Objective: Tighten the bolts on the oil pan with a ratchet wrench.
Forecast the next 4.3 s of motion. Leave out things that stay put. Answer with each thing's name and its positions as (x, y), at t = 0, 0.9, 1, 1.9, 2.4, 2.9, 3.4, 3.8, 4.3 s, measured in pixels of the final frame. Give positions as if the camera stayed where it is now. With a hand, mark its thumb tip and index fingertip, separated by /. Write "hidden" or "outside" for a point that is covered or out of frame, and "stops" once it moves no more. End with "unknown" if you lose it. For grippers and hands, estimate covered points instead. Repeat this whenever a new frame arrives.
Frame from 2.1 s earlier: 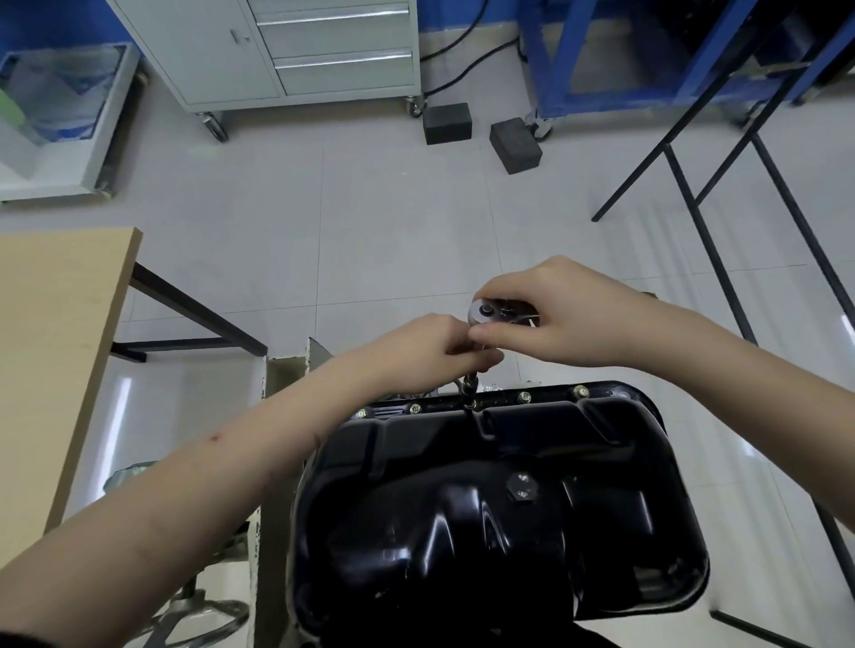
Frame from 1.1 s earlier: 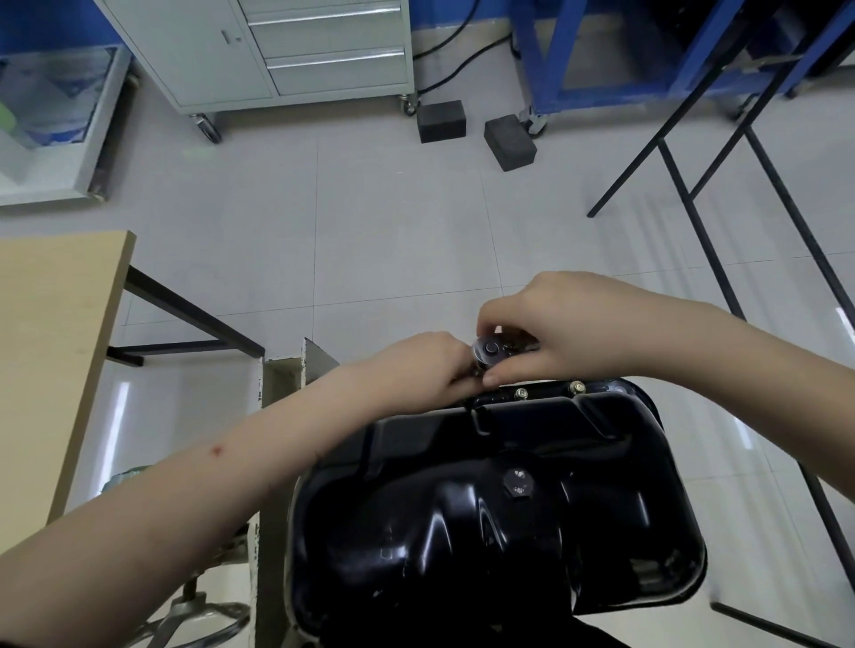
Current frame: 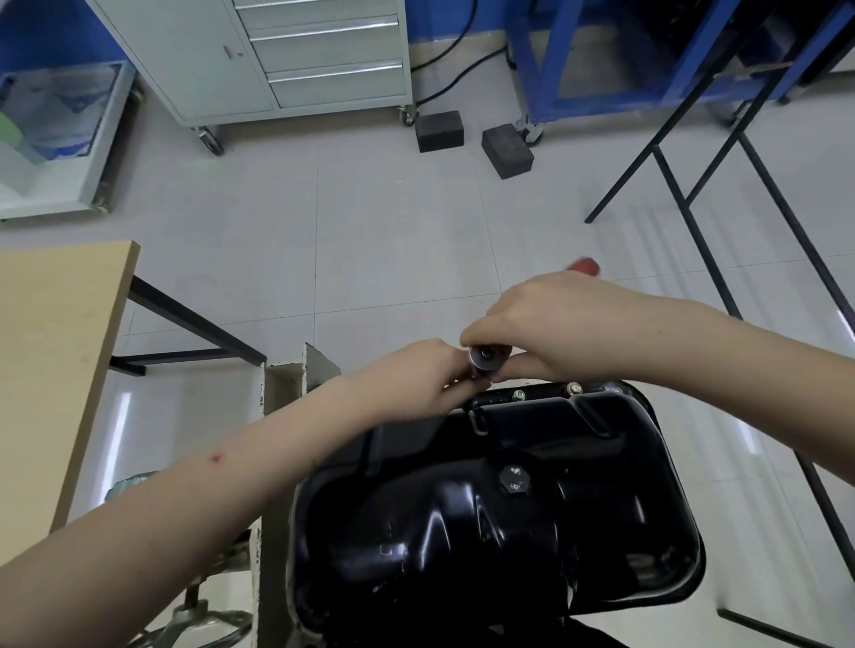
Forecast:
left hand: (486, 372)/(466, 383) (481, 365)/(462, 371) (484, 364)/(465, 373) (488, 366)/(460, 381) (488, 368)/(468, 382) (485, 366)/(468, 374) (476, 361)/(458, 377) (482, 370)/(471, 377) (487, 373)/(483, 372)
right hand: (474, 363)/(467, 344) (464, 369)/(499, 342) (470, 363)/(479, 339) (472, 353)/(486, 333) (479, 343)/(467, 337) (471, 358)/(488, 340) (460, 365)/(486, 327) (470, 365)/(476, 340) (478, 353)/(461, 343)

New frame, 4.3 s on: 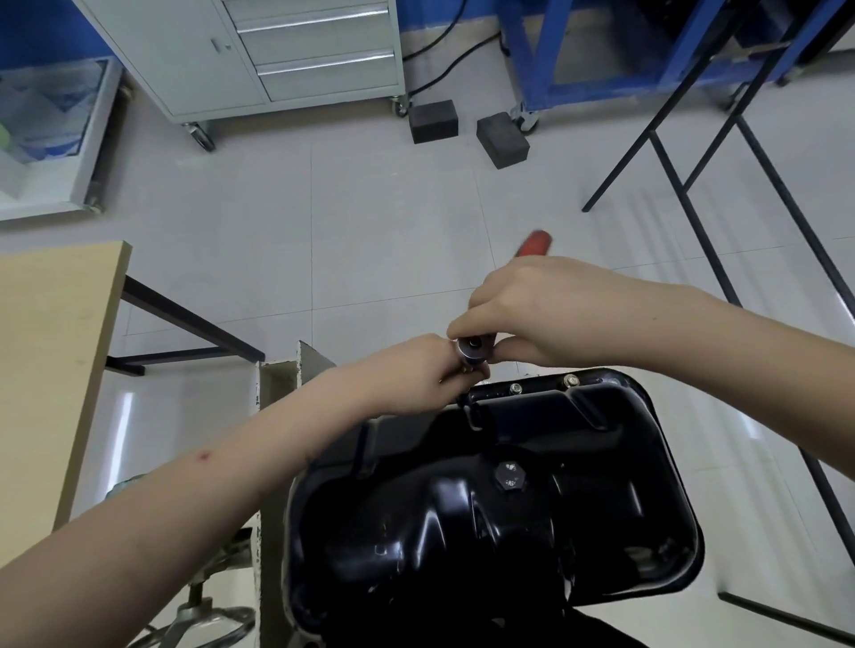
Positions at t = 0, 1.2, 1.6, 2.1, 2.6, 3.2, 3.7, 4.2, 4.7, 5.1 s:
ratchet wrench with red handle: (477, 343) (482, 346) (489, 348) (488, 344) (486, 343) (487, 350) (486, 349) (485, 345) (495, 347) (496, 351)
left hand: (482, 367)/(479, 366) (475, 361)/(461, 366) (468, 361)/(454, 371) (472, 362)/(456, 372) (481, 362)/(464, 367) (485, 365)/(469, 377) (478, 361)/(457, 374) (474, 359)/(455, 371) (481, 360)/(468, 362) (487, 367)/(467, 372)
right hand: (471, 348)/(455, 339) (464, 355)/(467, 333) (450, 371)/(501, 332) (454, 368)/(498, 334) (467, 354)/(476, 335) (469, 358)/(464, 339) (466, 354)/(476, 342) (458, 358)/(486, 334) (465, 370)/(492, 329) (473, 365)/(466, 335)

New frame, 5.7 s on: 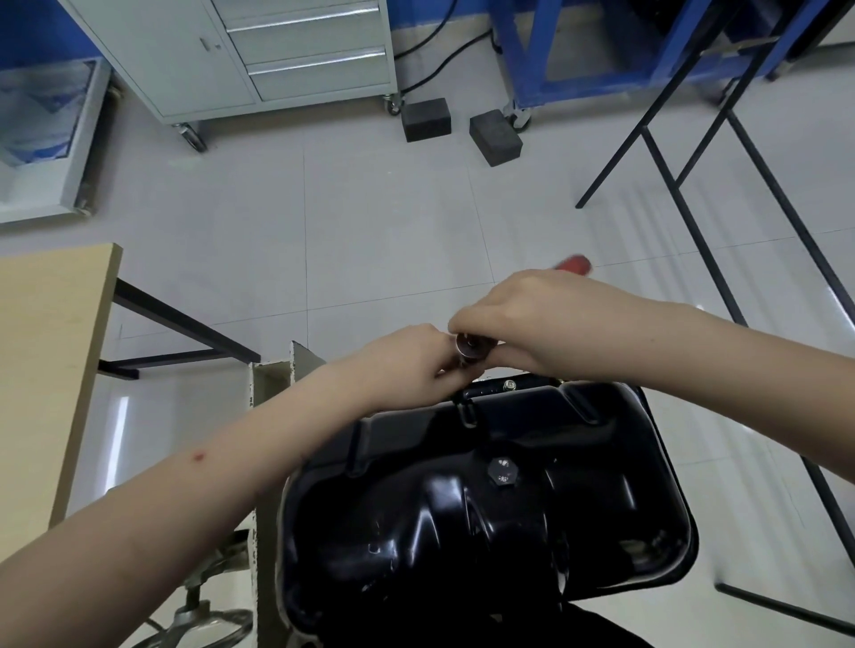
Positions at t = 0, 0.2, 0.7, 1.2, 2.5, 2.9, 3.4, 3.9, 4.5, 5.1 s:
left hand: (481, 360)/(451, 373) (476, 350)/(434, 368) (475, 360)/(457, 367) (475, 354)/(448, 371) (478, 361)/(454, 373) (465, 356)/(443, 369) (476, 359)/(450, 373) (477, 359)/(461, 369) stops
right hand: (464, 347)/(452, 328) (450, 346)/(461, 315) (464, 343)/(453, 331) (464, 346)/(466, 329) (463, 350)/(456, 332) (443, 364)/(489, 324) (457, 362)/(498, 325) (466, 355)/(463, 333) (466, 359)/(454, 341) (476, 340)/(459, 337)

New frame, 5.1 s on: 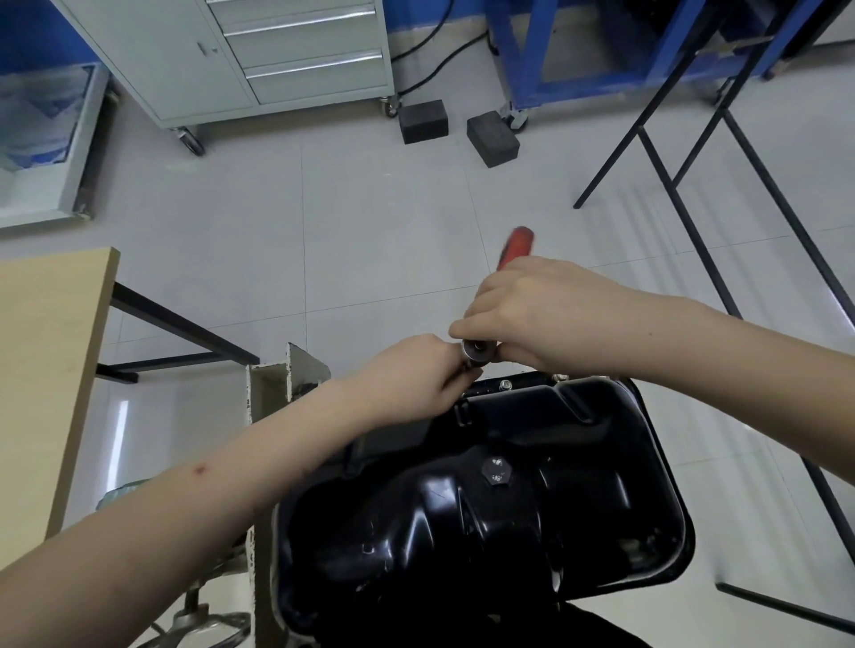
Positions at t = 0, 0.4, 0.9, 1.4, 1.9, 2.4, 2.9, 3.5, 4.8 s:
ratchet wrench with red handle: (481, 347) (488, 346) (479, 337) (470, 349) (466, 343) (470, 343) (463, 341) (467, 341) (518, 331)
left hand: (478, 357)/(460, 370) (473, 358)/(455, 360) (466, 356)/(444, 375) (470, 362)/(449, 378) (448, 360)/(434, 373) (457, 362)/(439, 373) (465, 360)/(445, 376) (452, 361)/(439, 373) (516, 314)/(494, 355)
right hand: (469, 340)/(453, 337) (453, 368)/(492, 317) (450, 362)/(478, 324) (455, 355)/(444, 336) (431, 352)/(491, 345) (439, 353)/(458, 309) (445, 335)/(438, 334) (434, 353)/(476, 334) (497, 347)/(531, 339)

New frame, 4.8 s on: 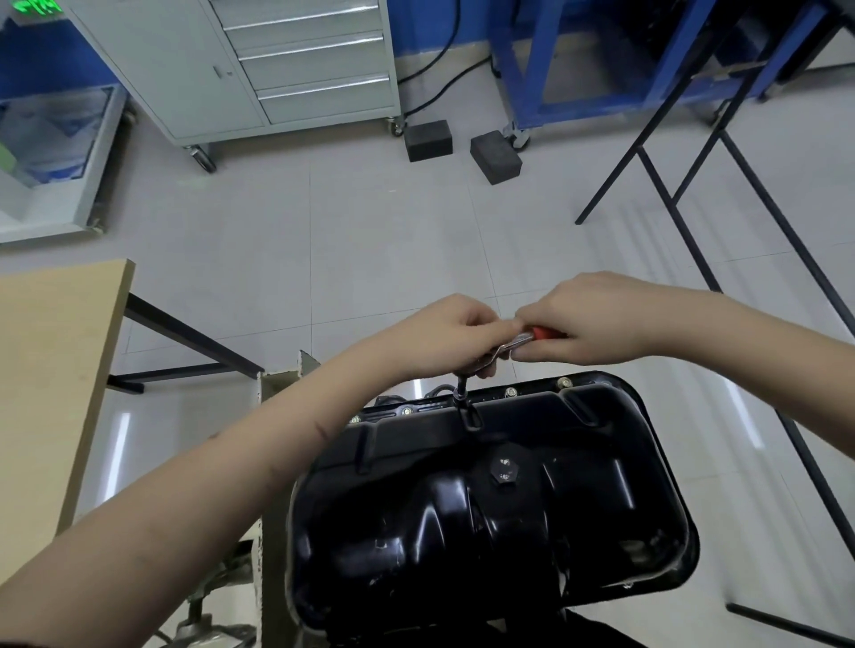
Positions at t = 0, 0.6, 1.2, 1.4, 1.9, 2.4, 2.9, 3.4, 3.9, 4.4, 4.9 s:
ratchet wrench with red handle: (524, 337) (520, 391) (500, 322) (494, 321) (503, 337) (515, 357) (462, 325) (495, 341) (506, 350) (508, 343) (486, 319)
left hand: (521, 320)/(500, 360) (529, 282)/(489, 323) (463, 376)/(473, 367) (475, 366)/(454, 382) (482, 375)/(455, 388) (479, 379)/(456, 395) (473, 378)/(453, 390) (485, 388)/(452, 395) (480, 389)/(455, 402) (482, 385)/(455, 403) (469, 372)/(455, 385)
right hand: (503, 352)/(535, 345) (509, 410)/(524, 422) (495, 326)/(538, 335) (486, 327)/(481, 320) (489, 342)/(500, 316) (495, 364)/(554, 366) (459, 331)/(444, 305) (484, 344)/(510, 318) (485, 367)/(533, 336) (490, 364)/(524, 331) (469, 341)/(507, 311)

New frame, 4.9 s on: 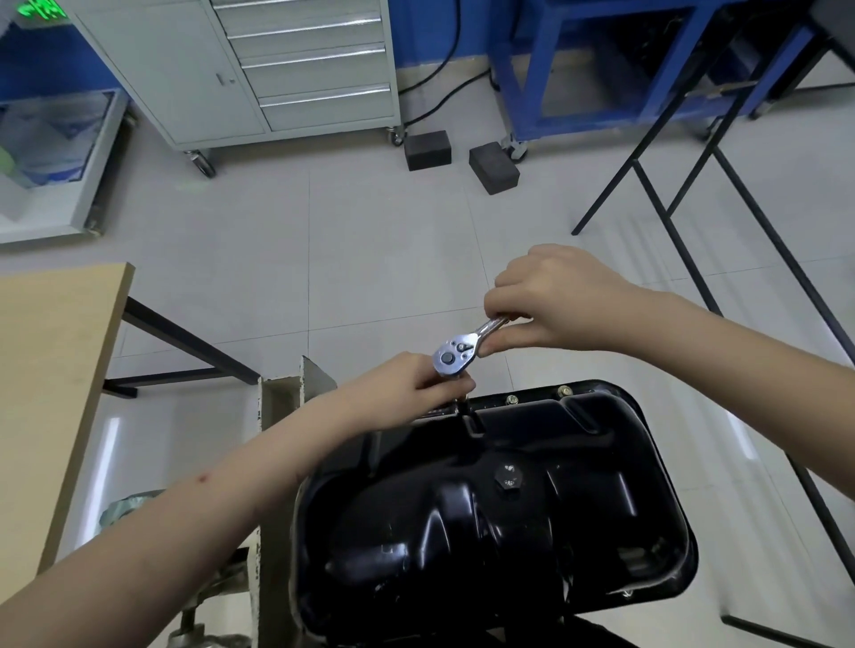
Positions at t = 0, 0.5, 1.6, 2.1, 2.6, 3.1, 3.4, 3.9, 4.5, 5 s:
ratchet wrench with red handle: (490, 327) (576, 301) (572, 324) (564, 331) (554, 320) (542, 333) (544, 340) (554, 327) (561, 334) (558, 340)
left hand: (472, 379)/(458, 392) (539, 350)/(520, 372) (538, 370)/(519, 385) (540, 370)/(517, 392) (533, 362)/(537, 363) (529, 369)/(506, 378) (533, 376)/(533, 374) (550, 367)/(525, 374) (545, 366)/(516, 378) (544, 362)/(518, 371)
right hand: (474, 349)/(511, 320) (563, 318)/(587, 306) (565, 348)/(552, 319) (536, 347)/(546, 331) (532, 334)/(560, 320) (521, 353)/(551, 323) (536, 347)/(516, 340) (529, 350)/(560, 321) (548, 337)/(562, 315) (554, 327)/(549, 328)

